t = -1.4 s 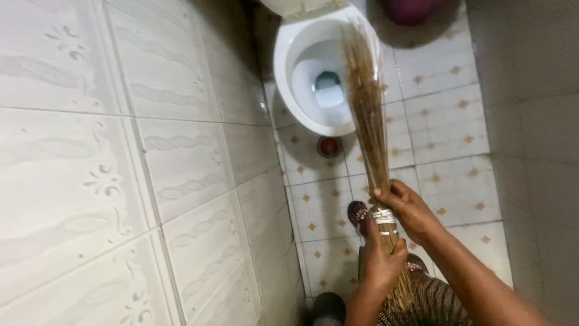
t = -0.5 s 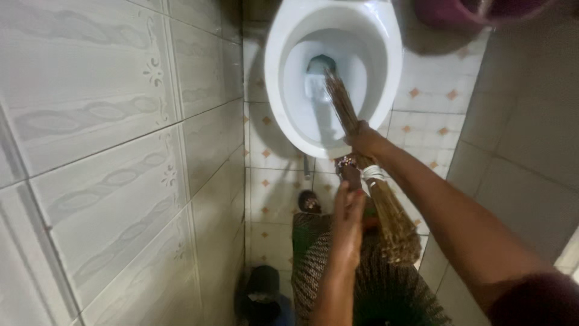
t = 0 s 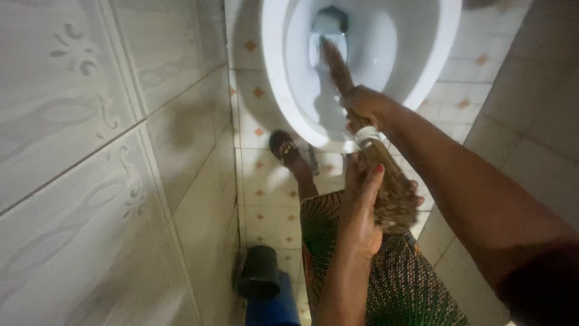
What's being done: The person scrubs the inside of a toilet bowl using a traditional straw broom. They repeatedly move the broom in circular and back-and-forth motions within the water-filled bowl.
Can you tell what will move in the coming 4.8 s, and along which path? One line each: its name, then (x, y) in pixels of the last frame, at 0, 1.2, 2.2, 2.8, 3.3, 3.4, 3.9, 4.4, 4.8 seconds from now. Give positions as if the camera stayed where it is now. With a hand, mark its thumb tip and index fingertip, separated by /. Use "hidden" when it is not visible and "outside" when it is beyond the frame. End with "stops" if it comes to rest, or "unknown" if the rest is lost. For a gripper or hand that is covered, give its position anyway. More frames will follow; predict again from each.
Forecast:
straw broom with white binding: (364, 129) (335, 113) (339, 96) (336, 85) (330, 81) (330, 89) (325, 94) (326, 99) (326, 105)
left hand: (377, 170)/(365, 145) (301, 149)/(297, 139) (306, 124)/(307, 119) (309, 103)/(311, 105) (302, 93)/(304, 97) (286, 91)/(292, 92) (275, 93)/(258, 80) (284, 134)/(265, 119) (313, 146)/(277, 147)
right hand: (341, 106)/(346, 101) (348, 87)/(342, 91) (346, 67)/(337, 72) (340, 58)/(336, 67) (324, 76)/(328, 58) (327, 86)/(331, 72) (327, 95)/(330, 78) (330, 89)/(328, 71) (325, 92)/(325, 72)

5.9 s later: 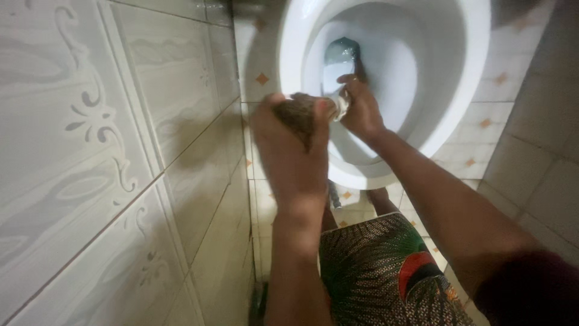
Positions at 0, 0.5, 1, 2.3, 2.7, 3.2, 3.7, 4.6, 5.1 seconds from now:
straw broom with white binding: (339, 104) (348, 102) (345, 107) (329, 110) (338, 109) (352, 100) (366, 99) (382, 95) (349, 105)
left hand: (331, 106)/(305, 109) (371, 111)/(331, 99) (350, 106)/(321, 108) (284, 142)/(258, 140) (314, 122)/(284, 118) (363, 102)/(325, 95) (397, 96)/(376, 82) (399, 81)/(389, 48) (317, 109)/(274, 106)
right hand: (332, 107)/(338, 85) (335, 100)/(335, 89) (331, 106)/(331, 90) (336, 100)/(337, 85) (328, 106)/(332, 90) (336, 101)/(340, 83) (328, 105)/(342, 86) (350, 94)/(359, 82) (336, 99)/(347, 81)

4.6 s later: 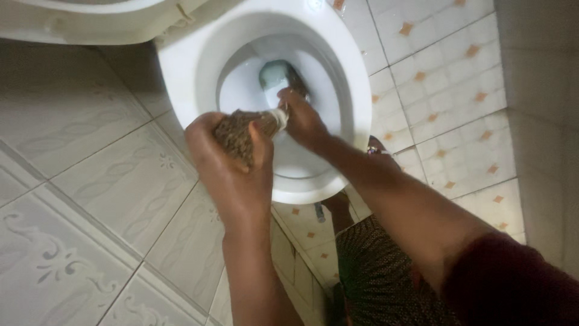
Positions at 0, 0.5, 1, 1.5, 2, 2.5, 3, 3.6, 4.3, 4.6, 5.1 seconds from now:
straw broom with white binding: (280, 117) (254, 141) (261, 157) (266, 137) (264, 155) (263, 147) (259, 152) (270, 169) (274, 159) (267, 140) (247, 156)
left hand: (252, 126)/(216, 116) (194, 185)/(164, 197) (258, 199)/(209, 226) (244, 172)/(205, 193) (236, 201)/(218, 213) (252, 204)/(219, 207) (240, 225)/(210, 224) (248, 231)/(218, 227) (273, 224)/(240, 217) (264, 197)/(237, 198) (265, 206)/(224, 200)
right hand: (272, 114)/(276, 99) (260, 126)/(258, 110) (257, 153)/(253, 130) (264, 138)/(261, 119) (275, 147)/(264, 129) (272, 131)/(265, 124) (284, 135)/(269, 117) (290, 156)/(278, 144) (287, 135)/(277, 132) (282, 124)/(270, 113) (246, 134)/(240, 136)

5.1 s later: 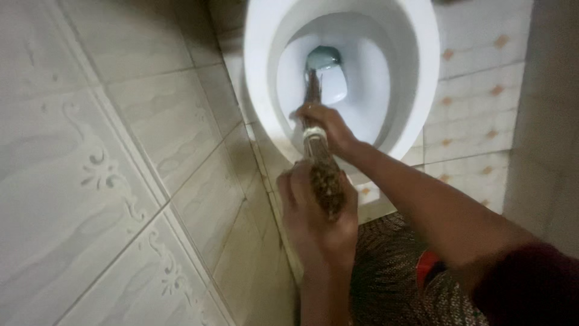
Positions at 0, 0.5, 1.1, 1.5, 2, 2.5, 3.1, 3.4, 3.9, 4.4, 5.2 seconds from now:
straw broom with white binding: (314, 132) (332, 125) (342, 124) (349, 125) (346, 171) (345, 161) (342, 153) (336, 155) (340, 153) (331, 155) (323, 149)
left hand: (342, 180)/(307, 163) (360, 170)/(340, 142) (390, 148)/(376, 107) (388, 181)/(407, 157) (391, 250)/(418, 236) (372, 247)/(403, 211) (381, 235)/(401, 193) (373, 219)/(402, 190) (383, 204)/(406, 167) (377, 208)/(387, 168) (368, 205)/(376, 168)
right hand: (305, 114)/(296, 115) (313, 118)/(308, 113) (308, 130)/(311, 119) (344, 125)/(328, 119) (321, 166)/(326, 157) (327, 158)/(328, 151) (321, 140)/(322, 142) (315, 148)/(315, 142) (316, 149)/(317, 151) (301, 147)/(306, 154) (299, 142)/(311, 138)

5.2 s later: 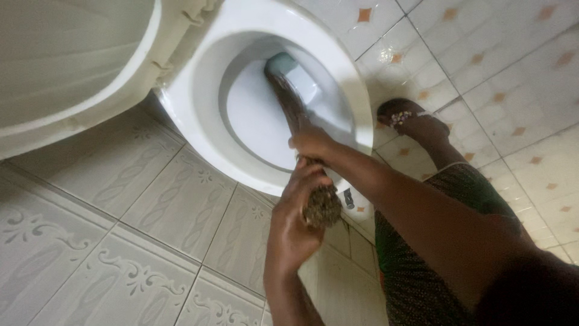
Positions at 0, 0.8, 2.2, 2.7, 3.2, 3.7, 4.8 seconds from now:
straw broom with white binding: (306, 154) (310, 162) (326, 174) (324, 176) (324, 177) (260, 168) (267, 156)
left hand: (344, 213)/(333, 183) (346, 230)/(337, 197) (367, 250)/(382, 212) (357, 247)/(379, 209) (355, 252)/(366, 223) (274, 241)/(230, 221) (224, 182)/(211, 185)
right hand: (292, 145)/(307, 131) (296, 149)/(307, 141) (309, 168)/(311, 149) (305, 170)/(309, 152) (304, 168)/(314, 161) (265, 182)/(256, 145) (257, 167)/(254, 143)

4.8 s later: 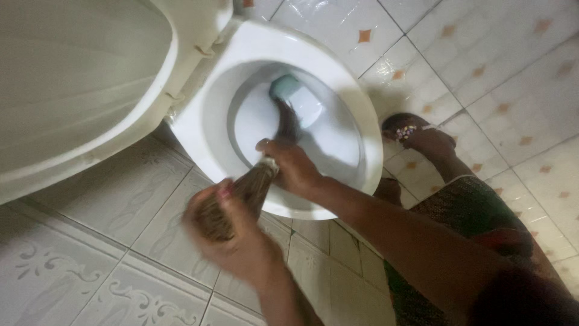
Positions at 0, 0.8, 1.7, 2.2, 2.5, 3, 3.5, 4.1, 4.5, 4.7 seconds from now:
straw broom with white binding: (269, 164) (253, 164) (254, 162) (253, 165) (254, 164) (257, 159) (254, 157) (261, 179) (281, 165) (281, 152)
left hand: (226, 185)/(214, 189) (185, 205)/(181, 209) (189, 204)/(186, 206) (188, 203)/(184, 205) (192, 198)/(190, 202) (203, 192)/(202, 195) (195, 193)/(190, 196) (250, 249)/(218, 261) (301, 209)/(239, 224) (294, 192)/(250, 197)
right hand: (259, 176)/(256, 153) (244, 169)/(240, 145) (246, 165)/(240, 138) (251, 165)/(242, 134) (249, 167)/(241, 133) (249, 164)/(242, 135) (248, 162)/(239, 133) (263, 193)/(251, 155) (273, 175)/(271, 144) (273, 140)/(270, 135)

